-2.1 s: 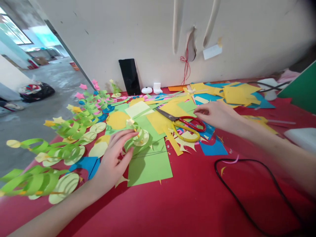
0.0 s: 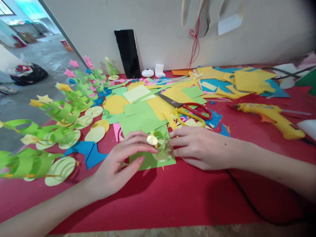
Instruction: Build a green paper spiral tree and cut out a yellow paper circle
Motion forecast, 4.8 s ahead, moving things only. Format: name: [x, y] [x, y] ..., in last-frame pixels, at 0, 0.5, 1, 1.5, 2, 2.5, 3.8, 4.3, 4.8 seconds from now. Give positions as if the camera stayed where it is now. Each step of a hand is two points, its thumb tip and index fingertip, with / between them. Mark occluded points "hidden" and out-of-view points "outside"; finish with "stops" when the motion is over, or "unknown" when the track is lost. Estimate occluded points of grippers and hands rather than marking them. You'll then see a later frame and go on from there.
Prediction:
left hand: [142, 153]/[157, 154] [140, 154]/[149, 160] [145, 158]/[150, 160] [151, 163]/[155, 163] [153, 165]/[151, 170] [155, 167]/[160, 165] [150, 166]/[159, 163] [149, 166]/[154, 168] [150, 165]/[156, 167]

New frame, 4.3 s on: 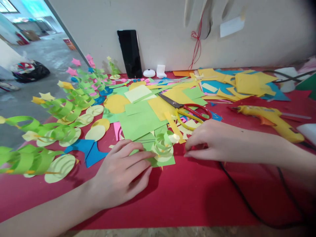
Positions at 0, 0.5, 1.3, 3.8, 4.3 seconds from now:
green paper spiral tree with star: [163, 147] [163, 146] [159, 143] [163, 161] [162, 162]
left hand: [148, 166]/[153, 168] [149, 165]/[155, 167] [150, 165]/[155, 167] [133, 190]/[146, 194] [142, 178]/[143, 188]
right hand: [190, 151]/[194, 159] [175, 144]/[173, 138] [163, 139]/[165, 138] [175, 138]/[182, 141] [175, 136]/[180, 141]

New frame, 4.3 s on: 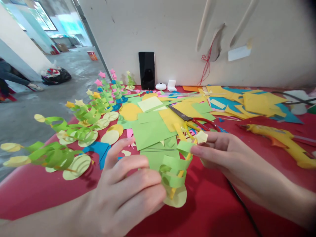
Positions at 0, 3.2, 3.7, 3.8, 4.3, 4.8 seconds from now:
green paper spiral tree with star: [178, 171] [134, 93] [133, 94] [135, 95] [146, 90] [205, 159]
right hand: [190, 148]/[194, 154] [135, 87]/[136, 86] [134, 89]/[136, 89] [135, 90]/[137, 90] [147, 80]/[149, 85] [216, 146]/[217, 154]

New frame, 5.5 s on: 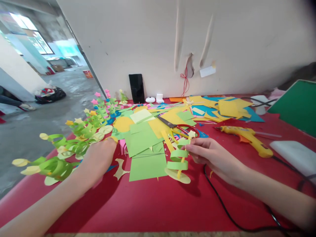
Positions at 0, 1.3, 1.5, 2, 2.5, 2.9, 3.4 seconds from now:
green paper spiral tree with star: [180, 160] [183, 163] [174, 182] [173, 191] [175, 192] [171, 196] [173, 185]
left hand: [108, 149]/[112, 151] [156, 169]/[162, 171] [154, 173]/[173, 177] [160, 181]/[175, 186] [163, 185]/[178, 194] [165, 190]/[173, 200] [156, 180]/[167, 180]
right hand: [185, 148]/[190, 155] [182, 145]/[194, 154] [169, 159]/[183, 166] [163, 171]/[174, 175] [163, 176]/[168, 178] [163, 178]/[168, 177] [162, 167]/[169, 171]

